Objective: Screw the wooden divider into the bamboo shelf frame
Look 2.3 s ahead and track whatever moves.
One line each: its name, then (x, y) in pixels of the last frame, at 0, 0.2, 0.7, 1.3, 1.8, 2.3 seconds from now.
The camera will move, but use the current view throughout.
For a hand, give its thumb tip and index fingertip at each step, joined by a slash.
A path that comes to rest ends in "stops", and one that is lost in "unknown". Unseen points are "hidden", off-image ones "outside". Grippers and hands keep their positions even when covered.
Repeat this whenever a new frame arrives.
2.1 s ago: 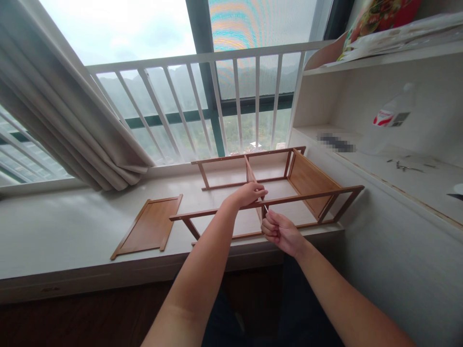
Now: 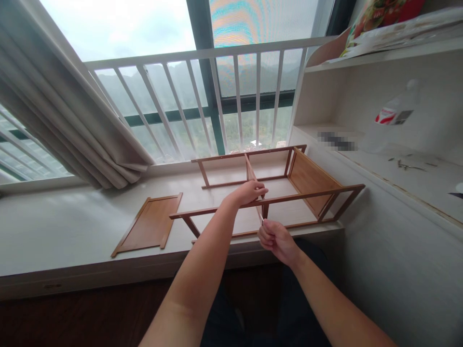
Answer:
long metal hex key: (261, 218) (272, 231) (295, 228) (275, 219) stops
left hand: (271, 191)/(263, 199) (271, 191)/(264, 198) (253, 192)/(254, 195) (260, 234)/(263, 221) (259, 233)/(264, 222) (258, 233)/(263, 228)
right hand: (266, 220)/(276, 236) (274, 228)/(280, 244) (289, 231)/(284, 237) (272, 225)/(266, 224) stops

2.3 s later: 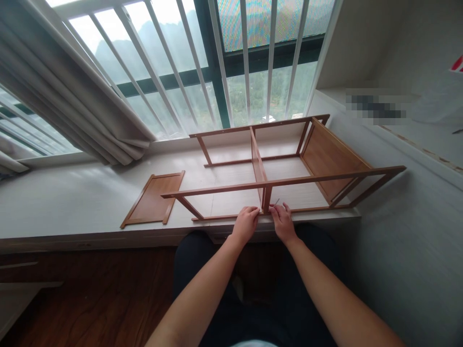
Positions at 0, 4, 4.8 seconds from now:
long metal hex key: (277, 202) hidden outside
small metal screw: hidden outside (270, 236)
left hand: (257, 216)/(263, 210) (260, 261)/(257, 268) (249, 221)/(250, 219)
right hand: (272, 209)/(267, 210) outside (272, 237)/(270, 239)

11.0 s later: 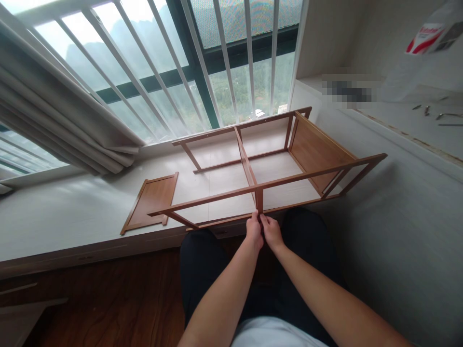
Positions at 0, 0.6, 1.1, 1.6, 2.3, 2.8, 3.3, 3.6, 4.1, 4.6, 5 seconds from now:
long metal hex key: (450, 125) (450, 125) (450, 125) (450, 125) (445, 114) (441, 105) (268, 239) (263, 242) (263, 223) (260, 220) (259, 218)
left hand: (257, 210)/(261, 213) (258, 210)/(262, 213) (258, 209)/(261, 213) (251, 232)/(253, 229) unknown
right hand: (261, 214)/(256, 220) (263, 213)/(257, 220) (264, 212)/(259, 222) (291, 206)/(284, 216) (456, 118)/(441, 124) (428, 111)/(421, 113) (272, 239)/(275, 246) (267, 247)/(267, 252) (266, 236)/(267, 236) (262, 227)/(263, 230) (262, 226)/(263, 230)

